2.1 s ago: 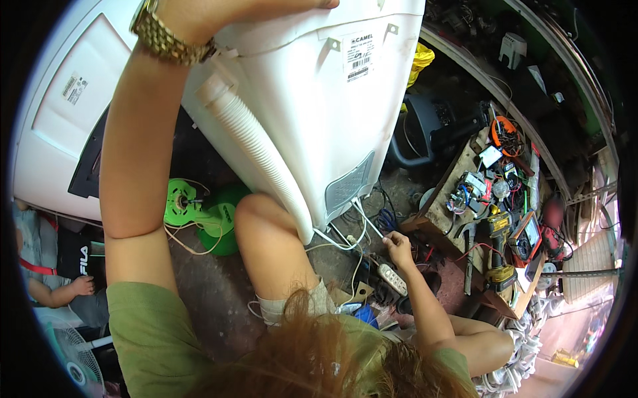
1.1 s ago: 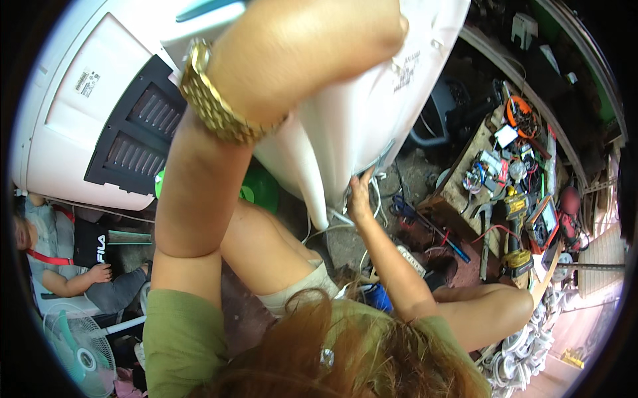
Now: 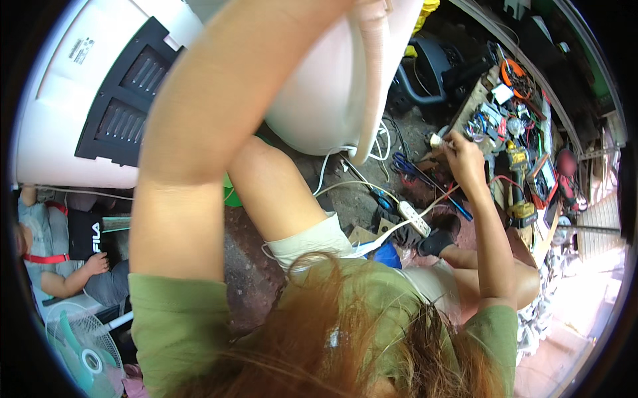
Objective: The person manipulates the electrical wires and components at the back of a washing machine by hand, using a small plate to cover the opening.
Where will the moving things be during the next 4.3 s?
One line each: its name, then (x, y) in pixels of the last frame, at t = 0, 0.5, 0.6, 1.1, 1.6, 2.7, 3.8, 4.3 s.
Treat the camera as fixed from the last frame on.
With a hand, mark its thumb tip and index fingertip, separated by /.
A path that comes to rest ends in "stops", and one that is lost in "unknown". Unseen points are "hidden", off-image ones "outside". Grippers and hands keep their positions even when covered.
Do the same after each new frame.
small white washing machine with blue lid: (324, 70) (321, 72) (311, 24) stops
white power cord with plug: (424, 212) (416, 248) (422, 246) (416, 202) (373, 132) (431, 89) (428, 78) (419, 63)
left hand: outside (425, 12)/outside (412, 149)/(416, 133) (378, 216)/(382, 210) (303, 99)/(310, 92) (414, 108)/(423, 107) (386, 129)/(396, 126) (389, 123)/(400, 119)
right hand: (444, 147)/(449, 137) (430, 207)/(436, 201) (433, 199)/(439, 195) (523, 106)/(518, 107) (513, 109)/(507, 106) (452, 133)/(430, 135) (400, 165)/(403, 160) (399, 185)/(397, 183)

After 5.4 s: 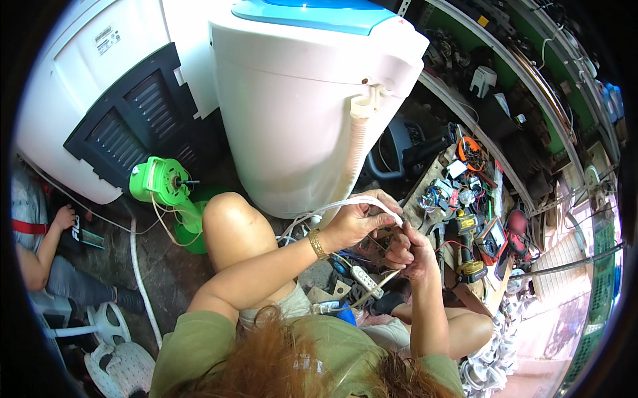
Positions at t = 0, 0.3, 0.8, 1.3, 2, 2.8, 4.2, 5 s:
white power cord with plug: (387, 209) (387, 207) (384, 213) (373, 199) (375, 190) (373, 193) (396, 203) (392, 214)
left hand: (394, 217)/(395, 211) (391, 213)/(389, 211) (393, 218)/(385, 214) (379, 203)/(373, 199) (371, 192)/(366, 189) (378, 195)/(373, 197) (382, 214)/(388, 199) (384, 215)/(390, 221)
right hand: (412, 220)/(406, 242) (402, 226)/(406, 219) (399, 223)/(405, 220) (383, 214)/(390, 210) (386, 206)/(394, 197) (382, 210)/(389, 203) (407, 202)/(406, 201) (419, 215)/(410, 211)

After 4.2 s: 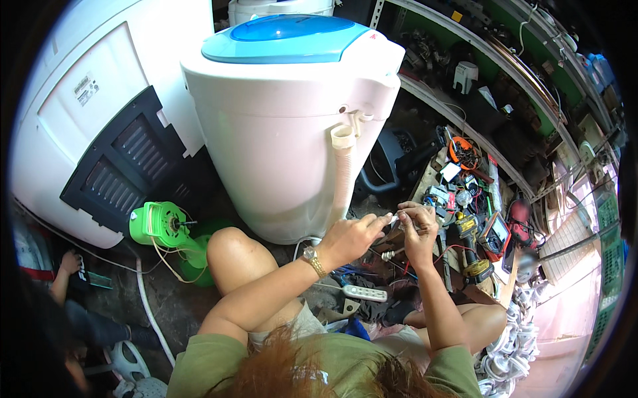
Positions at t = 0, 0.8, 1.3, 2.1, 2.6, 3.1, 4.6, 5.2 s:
white power cord with plug: (392, 220) (390, 231) (388, 235) (380, 231) (392, 229) (393, 241) (393, 231) (389, 241)
left hand: (380, 233)/(383, 218) (381, 234)/(388, 238) (378, 240)/(379, 234) (377, 248)/(384, 229) (384, 237)/(389, 236) (388, 251)/(388, 250) (385, 234)/(387, 235) (388, 243)/(386, 243)
right hand: (402, 217)/(402, 216) (416, 228)/(408, 224) (389, 225)/(399, 225) (415, 227)/(416, 220) (411, 230)/(403, 233) (404, 231)/(398, 238) (405, 239)/(397, 240) (411, 242)/(403, 246)

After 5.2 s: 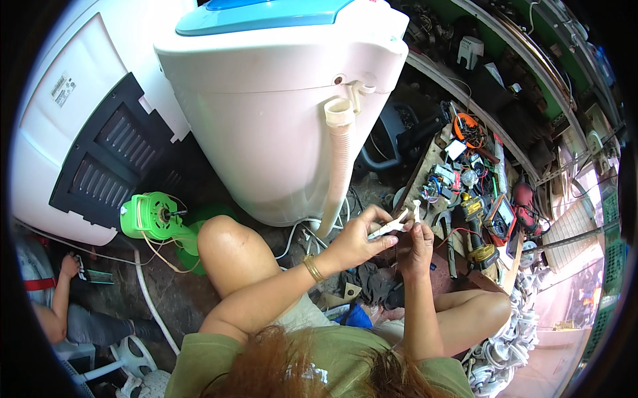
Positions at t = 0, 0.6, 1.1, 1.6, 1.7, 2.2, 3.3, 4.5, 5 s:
white power cord with plug: (392, 226) (388, 231) (390, 230) (382, 219) (385, 222) (375, 223) (393, 219) (373, 216) (386, 226)
left hand: (392, 230)/(389, 229) (377, 228)/(382, 241) (383, 226)/(388, 246) (383, 231)/(387, 203) (380, 227)/(384, 201) (376, 214)/(384, 225) (383, 233)/(383, 225) (371, 223)/(378, 222) (378, 228)/(382, 226)
right hand: (416, 228)/(407, 232) (400, 238)/(395, 239) (392, 229)/(388, 231) (381, 226)/(372, 225) (401, 227)/(401, 229) (386, 249)/(392, 247) (389, 223)/(387, 225) (377, 238)/(376, 235) (380, 217)/(383, 205)

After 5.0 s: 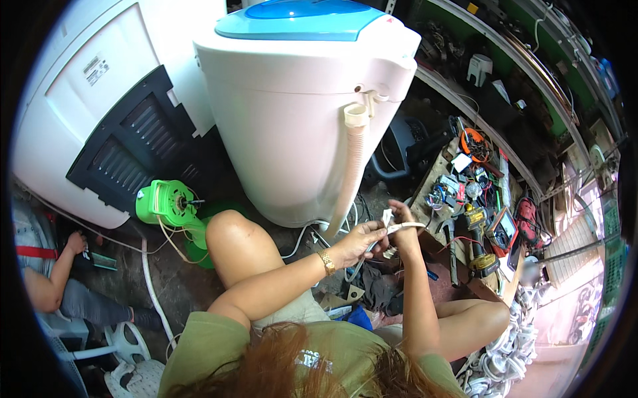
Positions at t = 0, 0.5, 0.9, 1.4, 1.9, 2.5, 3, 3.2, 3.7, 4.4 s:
white power cord with plug: (392, 229) (379, 224) (369, 224) (373, 219) (374, 215) (383, 217) (380, 222) (378, 227) (384, 229) (385, 221)
left hand: (385, 229)/(389, 229) (379, 222)/(382, 224) (366, 201)/(372, 209) (371, 209)/(375, 215) (375, 213)/(383, 212) (376, 222)/(380, 214) (378, 226)/(377, 223) (379, 230)/(376, 224) (376, 231)/(377, 228) (382, 227)/(380, 225)
right hand: (387, 221)/(390, 210) (392, 219)/(390, 218) (383, 242)/(381, 245) (374, 239)/(374, 239) (384, 260)/(385, 251) (381, 224)/(384, 224) (385, 230)/(393, 222) (393, 233)/(396, 223) (388, 226)/(386, 231) (392, 227)/(394, 223)

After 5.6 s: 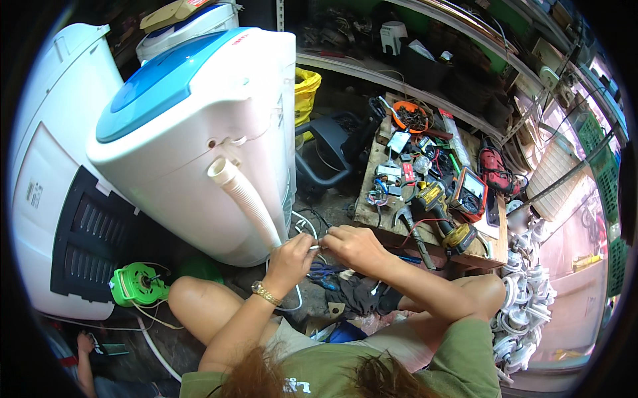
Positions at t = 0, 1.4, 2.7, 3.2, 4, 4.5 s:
white power cord with plug: (315, 248) (311, 223) (321, 240) (322, 235) (316, 239) (315, 245)
small dark utility cutter: hidden (464, 182) (333, 243) (332, 243) stops
left hand: (315, 250)/(312, 245) (307, 232)/(314, 236) (327, 252)/(324, 240) (317, 243)/(318, 239) (309, 248)/(314, 236) (315, 251)/(313, 247)
right hand: (329, 252)/(332, 244) (452, 194)/(462, 194) (331, 257)/(326, 243) (330, 252)/(332, 249) (320, 247)/(319, 247) (319, 247)/(315, 238)

